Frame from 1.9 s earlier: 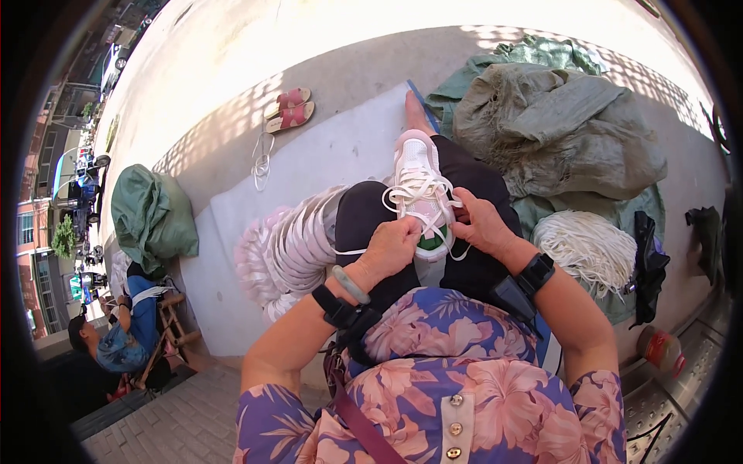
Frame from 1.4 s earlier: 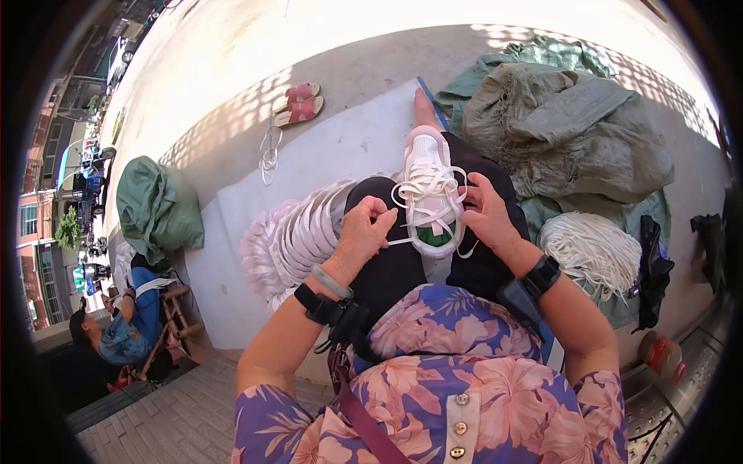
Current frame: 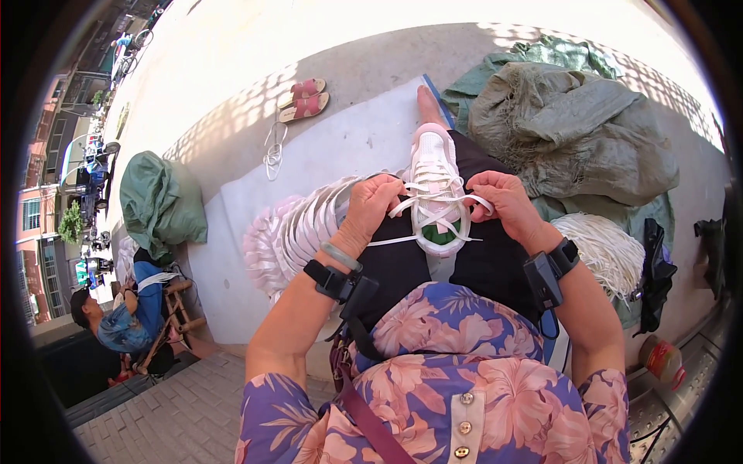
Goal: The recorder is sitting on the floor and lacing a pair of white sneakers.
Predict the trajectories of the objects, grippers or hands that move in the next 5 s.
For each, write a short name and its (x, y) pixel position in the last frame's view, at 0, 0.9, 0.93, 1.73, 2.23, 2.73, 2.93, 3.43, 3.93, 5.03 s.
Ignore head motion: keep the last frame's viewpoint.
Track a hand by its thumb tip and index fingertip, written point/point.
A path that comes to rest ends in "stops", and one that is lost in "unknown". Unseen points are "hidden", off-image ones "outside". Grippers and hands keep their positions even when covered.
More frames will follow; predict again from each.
white and pink sneaker upper: hidden hidden hidden hidden hidden (347, 209) (347, 199) (336, 196) (346, 214) (348, 216)
left hand: (396, 192)/(401, 193) (415, 191)/(410, 200) (416, 192)/(412, 200) (395, 187)/(394, 181) (396, 199)/(397, 194) (315, 210)/(318, 210) (344, 210)/(337, 204) (324, 210)/(322, 207) (309, 246)/(304, 221) (342, 253)/(332, 237)
right hand: (475, 187)/(469, 187) (464, 187)/(466, 185) (465, 187)/(466, 186) (474, 184)/(476, 179) (484, 184)/(483, 176) (504, 197)/(502, 201) (506, 196)/(504, 201) (511, 191)/(510, 196) (515, 180)/(516, 182) (503, 184)/(505, 180)

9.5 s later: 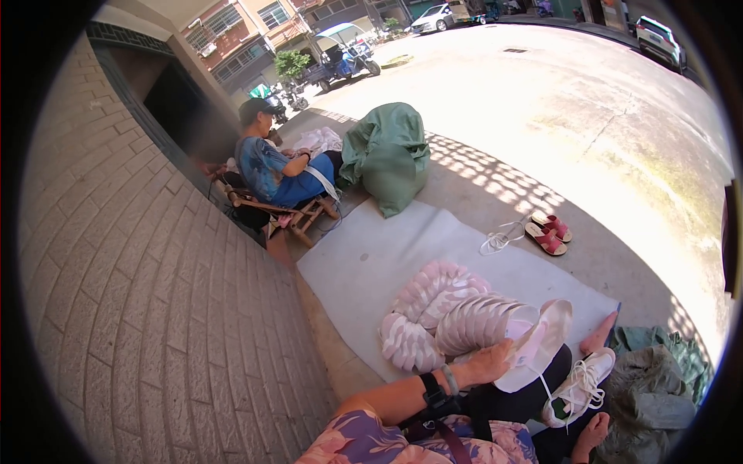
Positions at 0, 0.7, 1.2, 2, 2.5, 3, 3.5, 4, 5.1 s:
white and pink sneaker upper: (535, 346) (536, 343) (538, 345) (539, 350) (579, 384) (582, 386) (576, 393) (578, 389) (571, 391)
left hand: (506, 360)/(507, 344) (507, 360)/(508, 343) (513, 363)/(512, 341) (503, 379)/(515, 367) (546, 413)/(553, 408) (557, 424)/(560, 417) (554, 388)/(554, 380) (563, 388)/(564, 379) (541, 384)/(543, 379)
right hand: (599, 415)/(599, 415) (599, 415)/(599, 414) (599, 410)/(601, 410) (571, 414)/(577, 416) (571, 413)/(577, 413) (566, 426)/(586, 416) (561, 423)/(579, 424) (576, 418)/(586, 414) outside

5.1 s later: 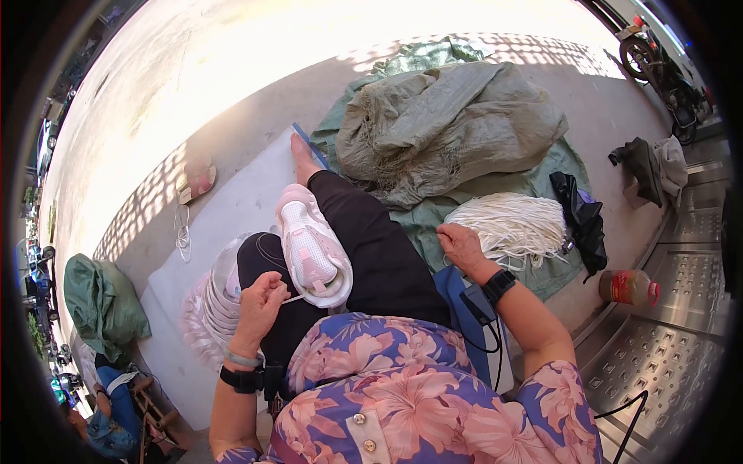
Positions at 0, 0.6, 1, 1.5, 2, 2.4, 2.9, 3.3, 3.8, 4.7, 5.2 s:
flat white shoelace: hidden (453, 259) (454, 256) (420, 263) (356, 273) (373, 259) (276, 296) (330, 275) (345, 258) (315, 246) (316, 233)
left hand: (282, 287)/(281, 279) (235, 319)/(239, 318) (240, 308)/(244, 308) (300, 290)/(289, 263) (331, 313)/(327, 304) (311, 304)/(309, 302) (339, 287)/(333, 284) (324, 293)/(319, 293) (320, 292)/(319, 291) (307, 254)/(301, 251) (310, 237)/(301, 234)
right hand: (439, 240)/(439, 237) (457, 262)/(451, 257) (450, 260)/(450, 253) (404, 228)/(401, 228) (393, 244)/(383, 240) (439, 210)/(435, 197) (327, 280)/(325, 271) (346, 253)/(349, 252) (377, 221)/(380, 217) (332, 246)/(329, 243) (332, 229)/(331, 227)

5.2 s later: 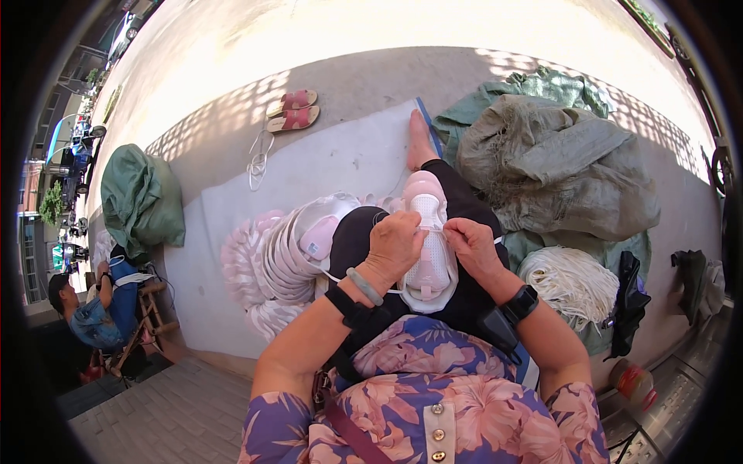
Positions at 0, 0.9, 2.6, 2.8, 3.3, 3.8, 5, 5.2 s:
left hand: (425, 231)/(417, 225) (422, 230)/(414, 223) (419, 235)/(417, 225) (419, 236)/(417, 229) (421, 232)/(418, 230) (420, 230)/(414, 226) (364, 230)/(363, 230) (255, 204)/(254, 200)
right hand: (448, 232)/(447, 229) (441, 230)/(443, 228) (439, 235)/(440, 233) (434, 233)/(435, 231) (436, 232)/(437, 231) (438, 234)/(439, 232) (485, 247)/(488, 244) (548, 248)/(550, 248)

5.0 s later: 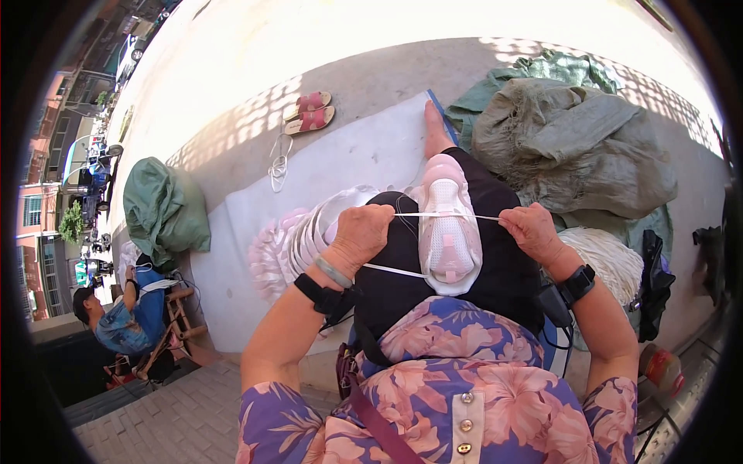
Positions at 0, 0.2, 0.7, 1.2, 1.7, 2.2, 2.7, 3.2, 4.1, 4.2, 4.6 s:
flat white shoelace: (446, 215) (443, 215) (447, 240) (453, 312) (446, 215) stops
left hand: (385, 216)/(384, 216) (278, 198)/(277, 194) (133, 216)/(134, 206) (82, 232)/(83, 222) (266, 246)/(264, 255) (427, 226)/(423, 239) (418, 217)/(419, 222) (419, 213)/(418, 221) (433, 213)/(428, 213) (431, 212)/(426, 213) (434, 230)/(425, 208)
right hand: (504, 225)/(507, 223) (566, 223)/(568, 223) (705, 230)/(705, 222) unknown

